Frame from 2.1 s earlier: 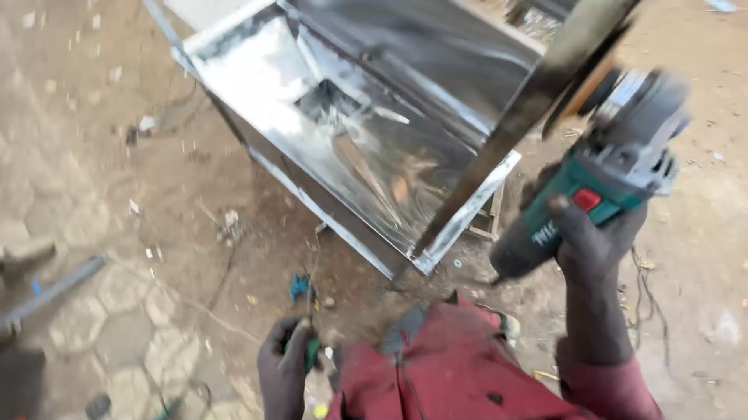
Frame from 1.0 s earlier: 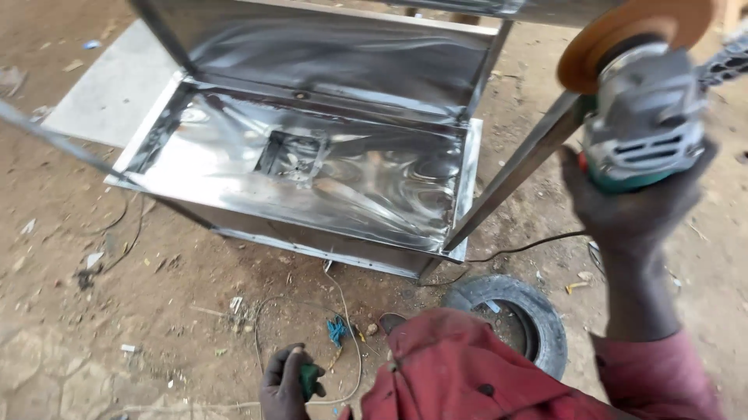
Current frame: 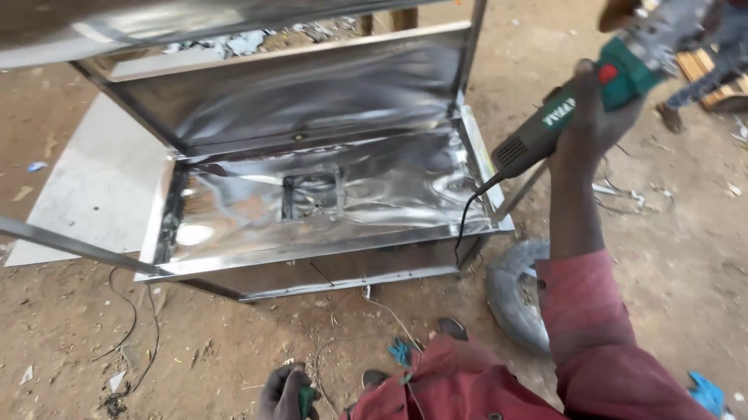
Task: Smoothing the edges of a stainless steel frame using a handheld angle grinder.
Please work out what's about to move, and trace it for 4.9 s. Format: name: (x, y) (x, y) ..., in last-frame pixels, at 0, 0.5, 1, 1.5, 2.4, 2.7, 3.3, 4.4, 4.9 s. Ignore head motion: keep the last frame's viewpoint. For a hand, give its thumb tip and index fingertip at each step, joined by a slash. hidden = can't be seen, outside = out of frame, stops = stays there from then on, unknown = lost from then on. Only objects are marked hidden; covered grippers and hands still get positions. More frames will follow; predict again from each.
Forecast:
teal angle grinder with orange disc: (608, 82) (641, 33) (617, 54) (634, 57) (668, 56) (663, 78) (689, 15) hidden (221, 302)
green polishing compound block: (305, 400) (321, 371) (331, 356) (346, 346) (351, 353) (349, 349) (343, 353) (269, 389) outside
left hand: (301, 368)/(307, 371) (308, 341)/(314, 342) (323, 325)/(329, 327) (342, 317)/(348, 320) (342, 324)/(348, 326) (343, 321)/(347, 322) (337, 327)/(343, 328) (259, 365)/(268, 361) outside
right hand: (585, 67)/(606, 67) (646, 9)/(624, 11) (612, 33)/(600, 46) (628, 42)/(612, 50) (639, 41)/(680, 20) (619, 72)/(689, 46) outside unknown

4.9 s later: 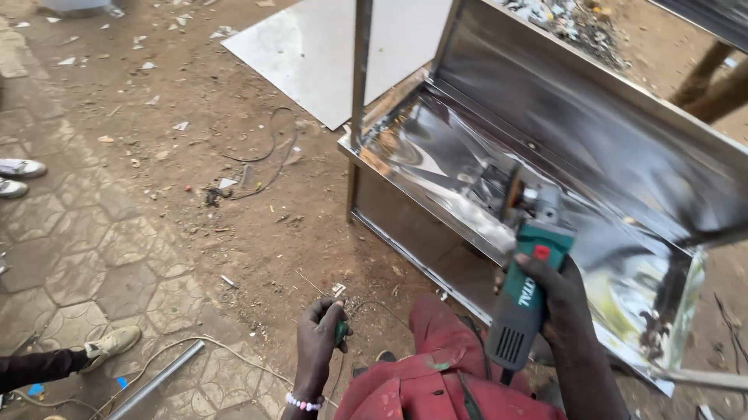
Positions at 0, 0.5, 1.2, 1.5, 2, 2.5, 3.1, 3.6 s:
teal angle grinder with orange disc: (534, 262) outside outside outside outside outside outside outside
green polishing compound block: (340, 333) (255, 300) (152, 177) (100, 126) (144, 149) (196, 127) (182, 100) (191, 88)
left hand: (340, 303)/(343, 308) (249, 276)/(253, 279) (152, 154)/(156, 161) (110, 104)/(116, 110) (154, 129)/(157, 135) (203, 106)/(207, 111) (195, 81)/(197, 89) (206, 70)/(209, 77)
right hand: (519, 260)/(516, 255) (375, 7)/outside outside outside outside outside outside outside

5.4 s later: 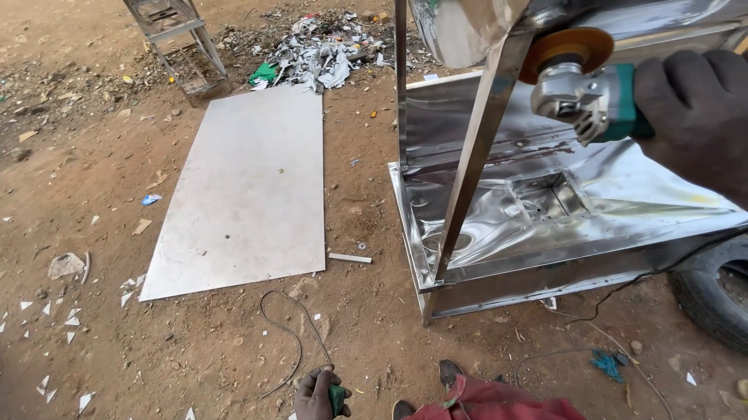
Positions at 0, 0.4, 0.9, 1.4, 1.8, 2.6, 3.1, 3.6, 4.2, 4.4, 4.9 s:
teal angle grinder with orange disc: (608, 99) (648, 84) (658, 105) (532, 148) (533, 149) (543, 124) (528, 104) (579, 93) (511, 143) (509, 148) (507, 154)
green polishing compound block: (337, 399) (331, 399) (327, 396) (327, 394) (340, 400) (333, 416) (329, 415) (319, 413) (333, 392) (323, 400) (324, 401)
left hand: (327, 367)/(333, 369) (324, 365)/(330, 369) (319, 365)/(325, 366) (321, 363)/(326, 365) (331, 368)/(337, 371) (323, 382)/(328, 385) (319, 388)/(325, 391) (312, 381)/(317, 386) (329, 360)/(334, 361) (316, 368)/(321, 370) (319, 367)/(324, 372)
right hand: (637, 88)/(650, 65) (660, 92)/(697, 42) (617, 148)/(664, 92) (517, 183)/(563, 126) (518, 180)/(563, 127) (518, 162)/(572, 108) (501, 138)/(559, 87) (534, 119)/(610, 77) (468, 154)/(508, 126) (464, 158)/(479, 155) (466, 158)/(480, 153)

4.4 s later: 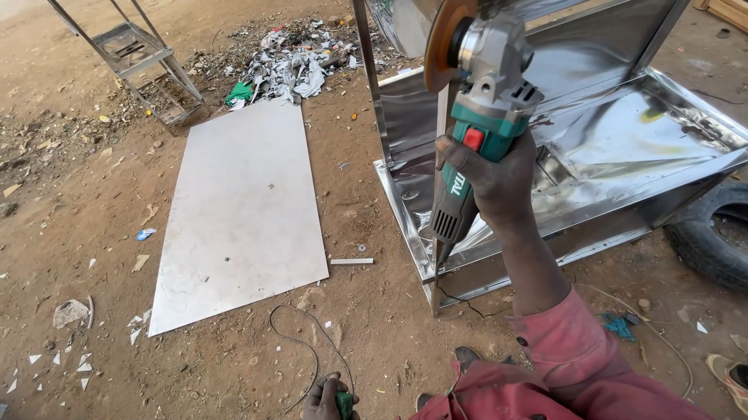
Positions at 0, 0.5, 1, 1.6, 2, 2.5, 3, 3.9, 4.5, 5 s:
teal angle grinder with orange disc: (479, 128) (478, 135) (478, 137) (525, 120) (536, 123) (500, 113) (496, 116) (458, 219) (404, 276) (381, 292)
green polishing compound block: (345, 404) (346, 404) (347, 401) (346, 399) (355, 389) (354, 407) (351, 396) (373, 327) (426, 280) (479, 233)
left hand: (333, 373)/(339, 375) (336, 371)/(342, 376) (338, 370)/(342, 372) (338, 368)/(343, 370) (348, 360)/(352, 359) (345, 376)/(350, 377) (342, 370)/(347, 370) (396, 328)/(388, 304) (458, 330)/(442, 304) (436, 334)/(422, 314)
right hand: (438, 145)/(453, 140) (439, 144)/(453, 138) (438, 145)/(454, 139) (478, 152)/(531, 96) (486, 151)/(536, 102) (449, 136)/(513, 94) (448, 141)/(502, 101) (421, 238)/(444, 199) (434, 272)/(405, 286) (479, 232)/(468, 223)

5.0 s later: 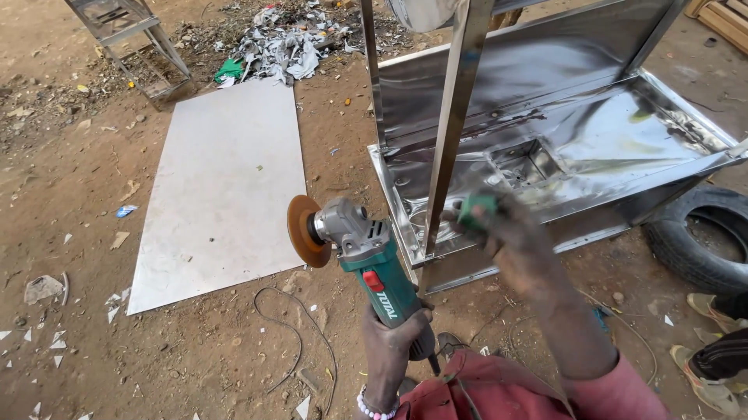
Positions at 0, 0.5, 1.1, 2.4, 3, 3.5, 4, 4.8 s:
teal angle grinder with orange disc: (374, 268) (375, 268) (379, 272) (382, 263) (386, 267) (526, 223) (542, 108) (539, 121)
green polishing compound block: (476, 212) (499, 28) (510, 10) (474, 94) (429, 294) (396, 310) (365, 353) (382, 320)
left hand: (428, 310)/(414, 292) (430, 320)/(414, 307) (428, 321)/(413, 306) (433, 323)/(419, 279) (438, 324)/(433, 296) (423, 305)/(415, 309) (376, 328)/(369, 352) (393, 298)/(386, 320)
right hand: (476, 211)/(465, 203) (486, 39)/(523, 2) (494, 3)/outside (464, 109)/(484, 79) (441, 295)/(435, 257) (499, 242)/(501, 220) (523, 158)/(571, 85) (511, 170)/(565, 109)

